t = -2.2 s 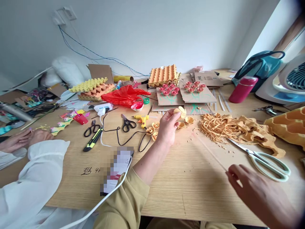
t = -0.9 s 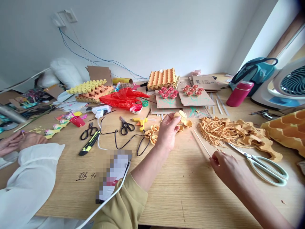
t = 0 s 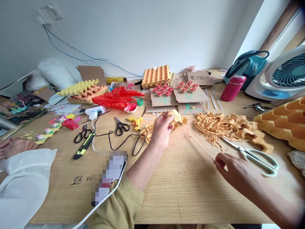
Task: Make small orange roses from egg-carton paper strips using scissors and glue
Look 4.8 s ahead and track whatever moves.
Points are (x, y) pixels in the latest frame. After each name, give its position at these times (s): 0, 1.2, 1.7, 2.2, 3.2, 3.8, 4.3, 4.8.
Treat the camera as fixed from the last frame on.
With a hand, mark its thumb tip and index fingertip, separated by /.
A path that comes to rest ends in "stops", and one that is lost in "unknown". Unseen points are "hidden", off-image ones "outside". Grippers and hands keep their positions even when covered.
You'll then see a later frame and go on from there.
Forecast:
wooden stick: (203, 148) (201, 134) stops
large white-handled scissors: (250, 155) hidden hidden hidden (232, 139) (230, 141) (227, 150) (248, 145)
orange egg-carton petal cup: (175, 116) (176, 128) (180, 137) (178, 140) (176, 138) stops
left hand: (176, 115)/(171, 114) (184, 128)/(186, 129) (180, 140)/(180, 142) (183, 143)/(183, 140) (215, 127)/(213, 125) (207, 126)/(207, 129) (221, 129)/(213, 134) (205, 114)/(206, 115)

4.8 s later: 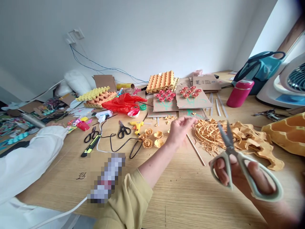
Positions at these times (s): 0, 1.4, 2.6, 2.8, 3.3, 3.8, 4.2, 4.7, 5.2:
large white-handled scissors: (236, 159) (217, 153) (218, 154) (219, 163) (212, 147) (221, 156) (207, 148) (208, 136) (223, 145)
left hand: (198, 122)/(200, 124) (181, 163)/(187, 166) (177, 159)/(182, 161) (177, 160)/(182, 161) (176, 158)/(181, 160) (175, 157)/(180, 160) (174, 156)/(179, 158) (171, 152)/(175, 153) (151, 141)/(154, 140)
right hand: (248, 160)/(223, 170) (216, 158)/(222, 162) (216, 161)/(221, 165) (218, 168)/(222, 170) (211, 153)/(217, 156) (217, 162)/(223, 167) (206, 154)/(211, 158) (206, 144)/(212, 147) (221, 154)/(227, 155)

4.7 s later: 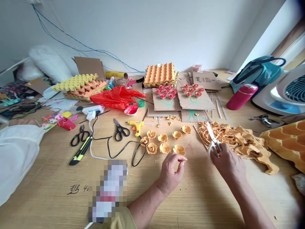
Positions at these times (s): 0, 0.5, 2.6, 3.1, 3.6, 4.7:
large white-handled scissors: (213, 141) (229, 151) hidden hidden (223, 148) (227, 152)
left hand: (181, 161)/(186, 162) (160, 148)/(162, 147) (160, 153)/(163, 151) (162, 154)/(162, 150) (165, 154)/(166, 153) (181, 157)/(180, 154)
right hand: (212, 149)/(218, 152) (227, 160)/(231, 160) unknown

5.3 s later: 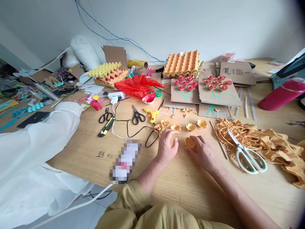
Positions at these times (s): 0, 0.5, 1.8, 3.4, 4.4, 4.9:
orange egg-carton petal cup: (190, 142) hidden (176, 139) (177, 140) (177, 129) (202, 148)
orange egg-carton petal cup: hidden hidden (176, 141) (177, 141) (177, 130) (202, 150)
left hand: (175, 140)/(180, 134) (199, 168)/(208, 167) (199, 164)/(204, 163) (202, 174)/(210, 173) (198, 170)/(206, 168) (193, 159)/(200, 156)

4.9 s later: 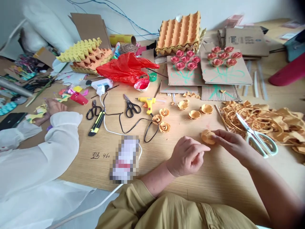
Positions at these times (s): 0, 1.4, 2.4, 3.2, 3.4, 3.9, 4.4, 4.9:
wooden stick: (222, 118) (223, 123) (188, 149) (199, 145) (192, 140) (222, 138) (215, 140) (230, 133)
orange egg-carton petal cup: (208, 137) (160, 122) (154, 120) (159, 122) (160, 122) (165, 124) (172, 127) (180, 131)
orange egg-carton petal cup: (208, 139) (161, 126) (155, 125) (159, 126) (160, 126) (165, 128) (172, 131) (179, 136)
left hand: (201, 153)/(210, 150) (158, 120)/(161, 113) (150, 117)/(154, 110) (152, 117)/(159, 112) (154, 118)/(161, 113) (161, 120)/(166, 115) (169, 125)/(172, 119) (176, 126)/(182, 124)
right hand: (211, 135)/(211, 140) (230, 139)/(230, 143) (205, 168)/(207, 174) (206, 162)/(207, 167) (206, 162)/(207, 165) (228, 160)/(231, 165) (230, 159)/(233, 164) (237, 149)/(239, 152)

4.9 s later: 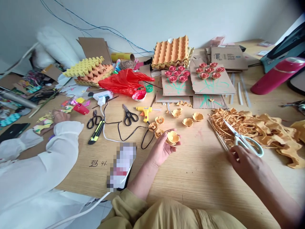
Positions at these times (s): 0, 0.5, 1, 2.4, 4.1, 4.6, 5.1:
wooden stick: (221, 138) (210, 139) stops
orange egg-carton petal cup: (173, 137) (182, 146) (181, 145) (177, 131) (177, 128) stops
orange egg-carton petal cup: (172, 142) (182, 149) (180, 147) (177, 133) (177, 130) stops
left hand: (169, 133)/(175, 131) (176, 138)/(186, 139) (174, 137)/(182, 135) (182, 142)/(186, 151) unknown
right hand: (227, 153)/(230, 156) (179, 152)/(176, 138) (178, 150)/(174, 136) (175, 137)/(175, 126) unknown

